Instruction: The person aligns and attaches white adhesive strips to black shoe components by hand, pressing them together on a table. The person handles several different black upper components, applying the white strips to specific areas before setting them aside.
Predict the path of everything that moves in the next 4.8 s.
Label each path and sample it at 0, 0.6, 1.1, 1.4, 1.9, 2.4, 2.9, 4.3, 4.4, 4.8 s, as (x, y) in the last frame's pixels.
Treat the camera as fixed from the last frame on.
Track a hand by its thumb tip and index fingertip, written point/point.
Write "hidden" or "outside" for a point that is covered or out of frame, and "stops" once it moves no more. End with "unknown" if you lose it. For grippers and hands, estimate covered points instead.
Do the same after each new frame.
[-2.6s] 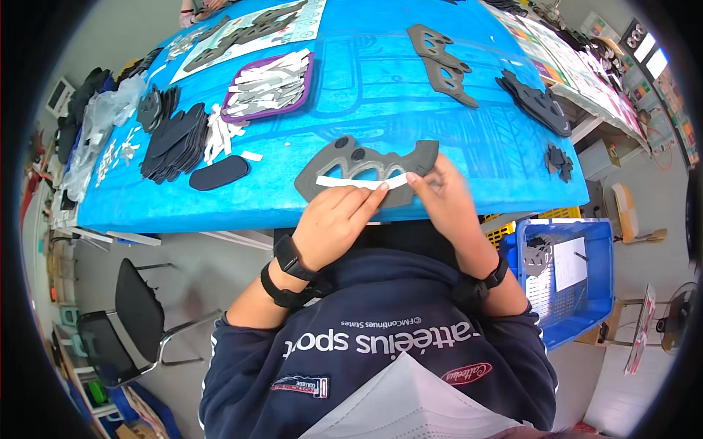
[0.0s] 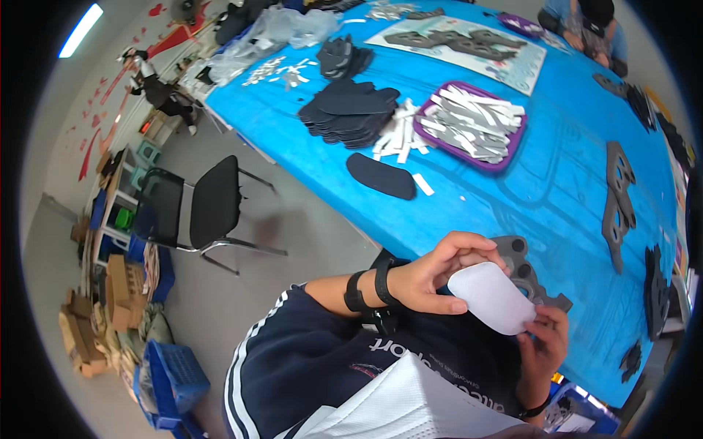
white oval fabric patch: (491, 297) (420, 348) (609, 289) (607, 293) (598, 316) stops
left hand: (460, 320)/(495, 238) (374, 386)/(292, 241) (268, 352)/(244, 198) (253, 337)/(274, 221) (403, 350)/(444, 273) (440, 394)/(434, 379) (377, 328)/(412, 317) (380, 294)/(377, 281) (399, 312)/(426, 306) (429, 347)/(478, 355)
right hand: (512, 336)/(525, 329) (452, 383)/(522, 333) (587, 320)/(615, 306) (598, 316)/(617, 308) (588, 356)/(624, 361) outside (467, 373)/(457, 350) (518, 354)/(596, 365) (510, 340)/(580, 328) (448, 357)/(463, 334)

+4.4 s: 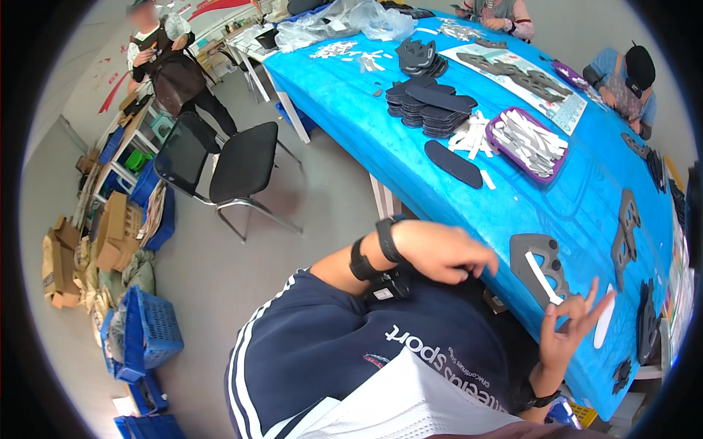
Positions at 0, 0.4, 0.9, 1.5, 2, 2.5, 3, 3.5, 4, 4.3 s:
white oval fabric patch: (604, 317) (604, 317) (604, 317) (606, 303) (602, 304) (611, 301) (533, 215) (466, 238) (449, 288) (481, 312)
left hand: (464, 276)/(490, 271) (475, 318)/(517, 329) (468, 343)/(474, 342) (523, 289)/(556, 263) (517, 283)/(538, 253) (525, 278)/(548, 244) (485, 219)/(474, 198) (431, 224)/(424, 168) (432, 265)/(470, 221) (455, 270)/(512, 229)
right hand: (550, 310)/(608, 291) (492, 328)/(507, 308) (476, 341)/(500, 335) (586, 312)/(613, 299) (597, 318)/(620, 304) (611, 319)/(622, 307) (542, 334)/(619, 324) unknown

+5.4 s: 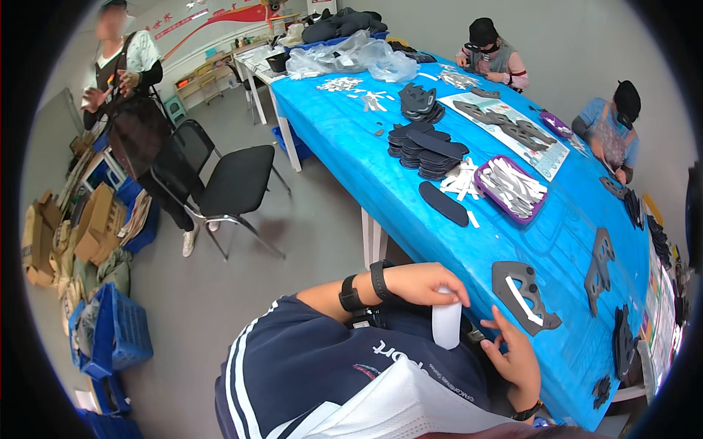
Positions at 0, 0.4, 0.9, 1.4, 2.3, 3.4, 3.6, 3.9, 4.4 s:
white oval fabric patch: (446, 322) (471, 310) (482, 311) (481, 314) (458, 289) (478, 299) (482, 306) (485, 310) (499, 312)
left hand: (457, 300)/(471, 301) (466, 296)/(483, 281) (457, 326)/(494, 278) (457, 327)/(487, 289) (438, 301)/(453, 255) (454, 312)/(479, 270) (456, 321)/(485, 279) (459, 323)/(490, 281) (431, 277)/(427, 250)
right hand: (482, 348)/(492, 307) (486, 348)/(495, 317) (505, 340)/(515, 319) (506, 342)/(518, 322) unknown

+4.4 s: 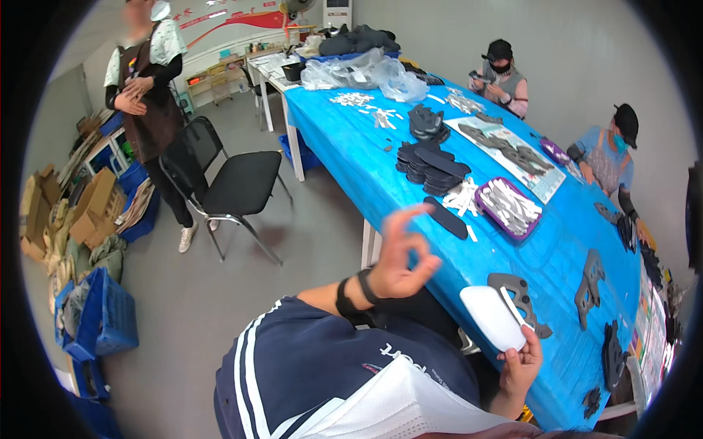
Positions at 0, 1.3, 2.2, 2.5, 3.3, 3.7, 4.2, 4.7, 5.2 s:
white oval fabric patch: (493, 318) (471, 328) (479, 328) (476, 333) (482, 307) (480, 316) (486, 327) (492, 317) (510, 318)
left hand: (436, 275)/(435, 247) (454, 319)/(481, 303) (447, 309)/(472, 280) (442, 337)/(475, 310) (450, 315)/(471, 276) (446, 321)/(471, 283) (455, 328)/(480, 295) (463, 321)/(479, 300) (469, 294)/(488, 272)
right hand: (508, 349)/(522, 326) (487, 357)/(501, 333) (493, 358)/(507, 335) (491, 362)/(505, 339) (517, 359)/(528, 349) (511, 353)/(549, 324) (490, 362)/(523, 333) (505, 353)/(519, 339) (519, 351)/(532, 341)

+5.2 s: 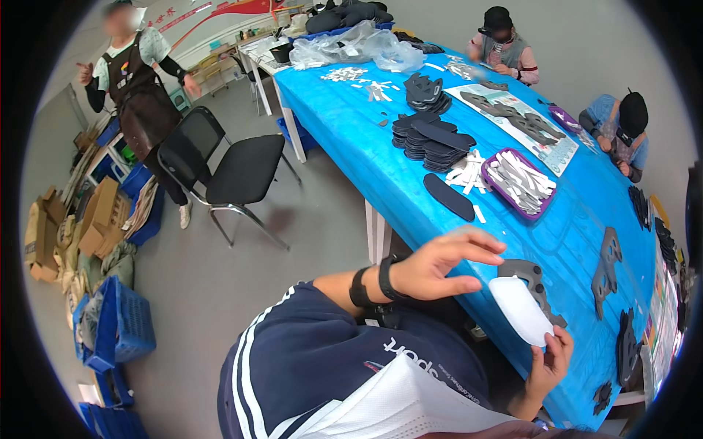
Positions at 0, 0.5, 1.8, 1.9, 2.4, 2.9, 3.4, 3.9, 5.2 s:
white oval fabric patch: (522, 311) (521, 317) (518, 327) (525, 329) (523, 314) (521, 309) (518, 309) (518, 307) (525, 300)
left hand: (473, 298)/(495, 273) (290, 382)/(330, 419) (475, 364)/(502, 368) (507, 334)/(533, 314) (495, 301)/(510, 290) (494, 295)/(511, 287) (492, 293)/(504, 286) (490, 292)/(502, 284) (492, 301)/(527, 291)
right hand: (530, 348)/(545, 337) (531, 355)/(546, 345) (524, 365)/(543, 355) (529, 364)/(547, 354) (531, 349)/(545, 335) (533, 342)/(542, 328) (531, 346)/(539, 331) (535, 345)/(541, 329) (515, 321)/(531, 300)

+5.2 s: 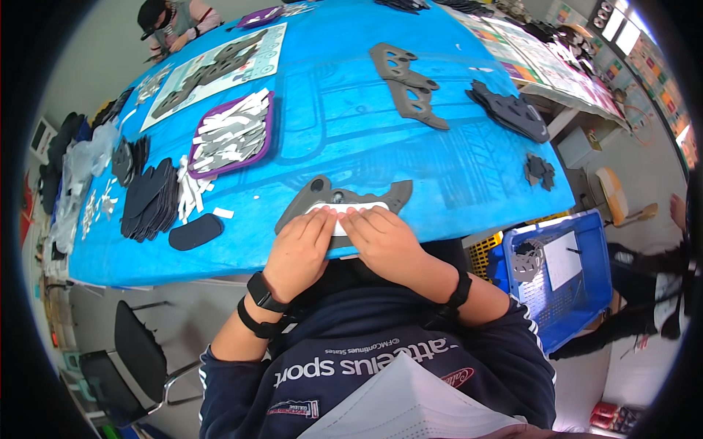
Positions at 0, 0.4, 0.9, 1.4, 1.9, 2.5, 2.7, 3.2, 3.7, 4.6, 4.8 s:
white oval fabric patch: (343, 218) (340, 218) (366, 275) hidden hidden hidden hidden hidden hidden (368, 293) (372, 295)
dark shoe upper with cutouts: (343, 206) (344, 207) (363, 288) (392, 224) (354, 231) (357, 236) (356, 238) (358, 242) (361, 245) (371, 307) (375, 306)
left hand: (321, 254)/(334, 212) (309, 254)/(313, 219) (326, 308)/(330, 302) (343, 266)/(343, 239) (329, 261)/(319, 236) (330, 266)/(309, 238) (330, 268)/(310, 242) (329, 270)/(311, 248) (331, 274)/(314, 244) (329, 295)/(331, 288) (332, 294)/(340, 286)
right hand: (358, 243)/(347, 215) (380, 252)/(371, 216) (392, 286)/(378, 275) (428, 241)/(424, 214) (464, 240)/(465, 219) unknown

